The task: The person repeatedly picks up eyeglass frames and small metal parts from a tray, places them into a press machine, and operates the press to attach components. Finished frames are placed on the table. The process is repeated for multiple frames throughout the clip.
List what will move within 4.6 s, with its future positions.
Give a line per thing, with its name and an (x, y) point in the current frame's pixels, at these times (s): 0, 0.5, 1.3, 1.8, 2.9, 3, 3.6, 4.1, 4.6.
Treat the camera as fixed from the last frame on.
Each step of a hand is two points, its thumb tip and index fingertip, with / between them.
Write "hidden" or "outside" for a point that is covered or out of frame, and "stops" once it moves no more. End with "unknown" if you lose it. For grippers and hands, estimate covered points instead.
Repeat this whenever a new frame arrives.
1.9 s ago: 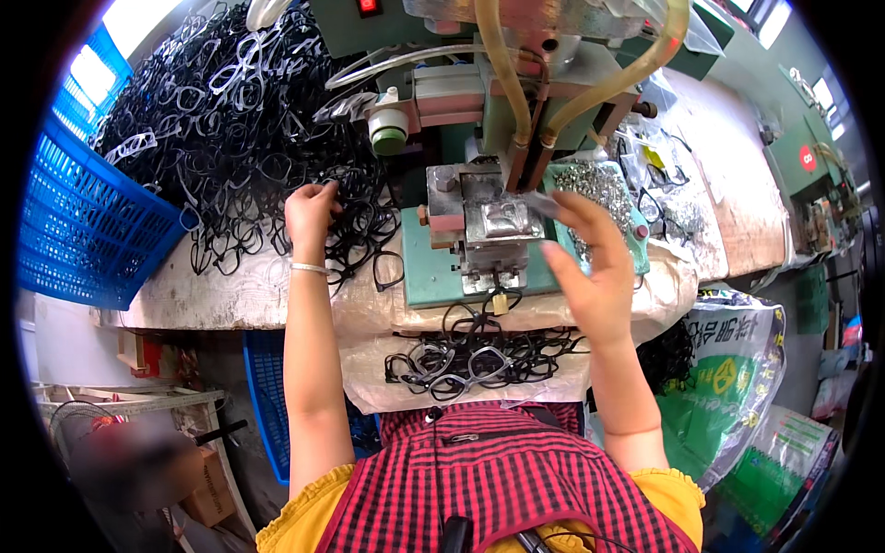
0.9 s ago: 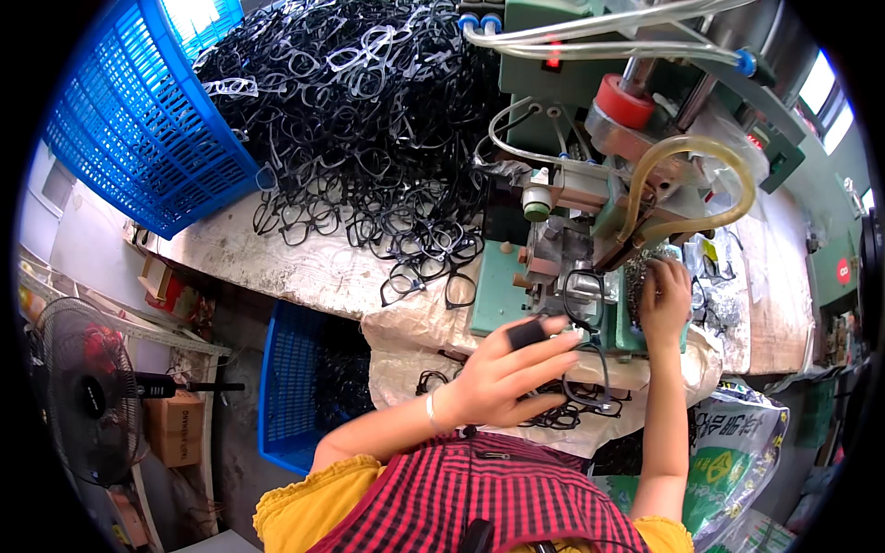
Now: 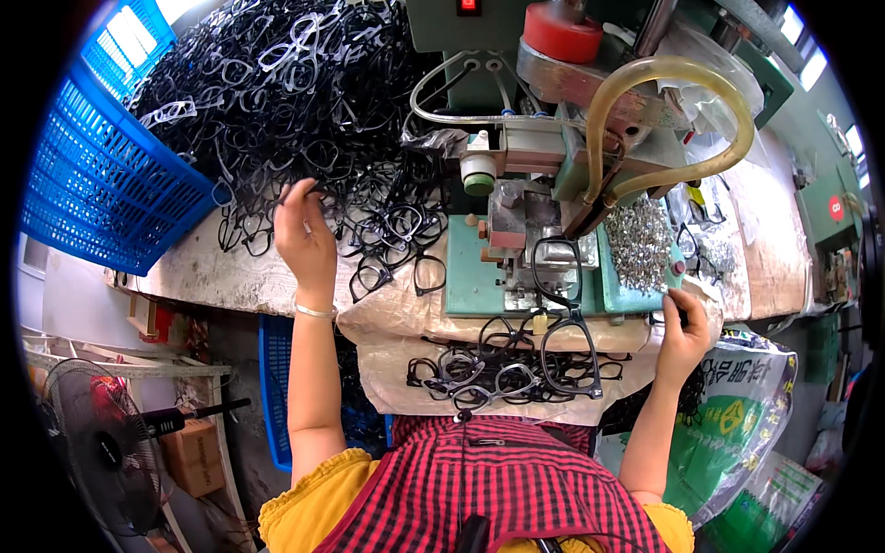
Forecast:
black eyeglass frame: hidden (408, 243) (566, 312) (567, 313) (567, 313) (567, 313) hidden hidden hidden
black eyeglass frame: hidden hidden hidden hidden (377, 156) (386, 215) (523, 210) (581, 309) (572, 311)
left hand: (312, 194)/(310, 181) (362, 221)/(390, 227) (575, 290)/(581, 313) (511, 341)/(521, 349) (379, 175)/(383, 170) (376, 200)/(382, 191) (515, 260)/(525, 253) (566, 324)/(582, 311) (281, 261)/(281, 245)
right hand: (664, 299)/(668, 291) (582, 227)/(606, 200) (640, 241)/(647, 238) (640, 243)/(639, 234) (612, 229)/(624, 211) (598, 224)/(616, 199) (591, 259)/(612, 202) (639, 248)/(644, 238) (665, 240)/(667, 230)

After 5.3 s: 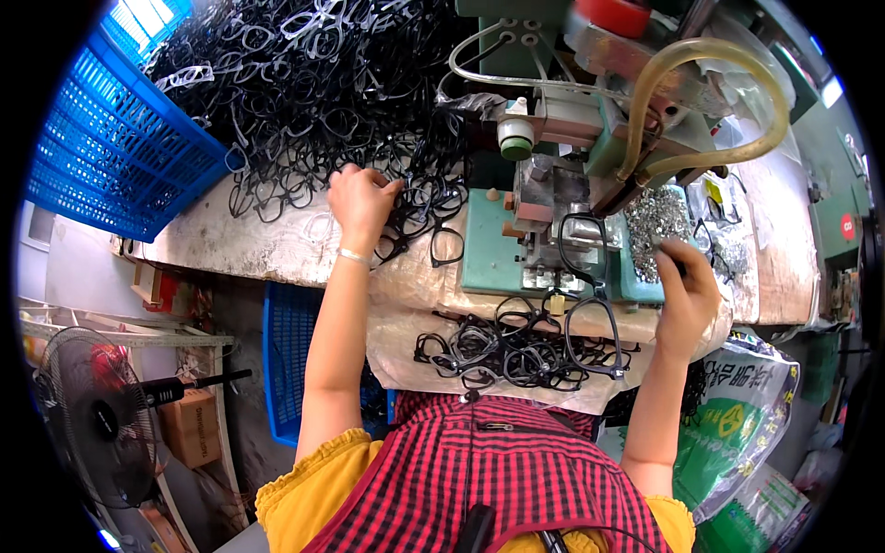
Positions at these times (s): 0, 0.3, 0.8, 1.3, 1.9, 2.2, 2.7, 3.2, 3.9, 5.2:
black eyeglass frame: hidden (385, 215) (511, 179) (593, 293) (587, 291) (587, 291) (587, 291) hidden hidden hidden
black eyeglass frame: hidden hidden hidden hidden hidden hidden (397, 193) (432, 197) (584, 294) (570, 291)
left hand: (396, 181)/(378, 186) (379, 179)/(375, 186) (513, 220)/(537, 213) (571, 308)/(594, 295) (298, 204)/(297, 189) (359, 221)/(366, 198) (385, 183)/(397, 175) (499, 225)/(506, 191) (564, 311)/(587, 298) (392, 181)/(399, 193)
right hand: (659, 257)/(666, 244) (616, 212)/(636, 189) (613, 230)/(633, 188) (649, 240)/(655, 236) (664, 221)/(665, 212) (681, 260)/(683, 251) (625, 212)/(638, 191) (604, 219)/(625, 176) (668, 240)/(669, 231) (614, 211)/(632, 188)

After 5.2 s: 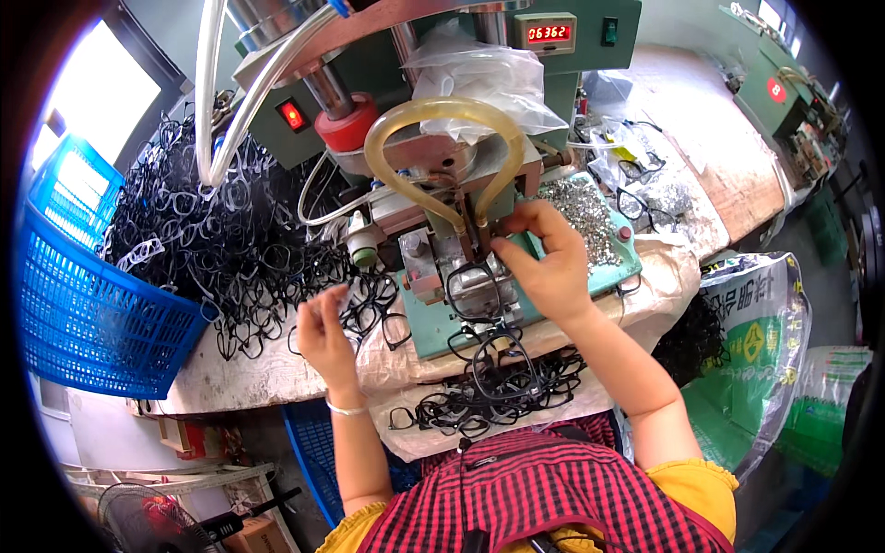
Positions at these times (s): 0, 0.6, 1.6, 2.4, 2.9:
clear eyeglass frame: hidden (489, 327) (496, 346) stops
translucent grey eyeglass frame: hidden hidden hidden (336, 306) (445, 340)
left hand: (325, 297)/(336, 303) (535, 391)/(496, 392) (236, 342)/(224, 340) (348, 295)/(346, 296) (486, 383)/(458, 413)
right hand: (503, 243)/(509, 216) (496, 266)/(508, 206) (585, 216)/(585, 209) (512, 248)/(513, 234) (478, 255)/(490, 214)

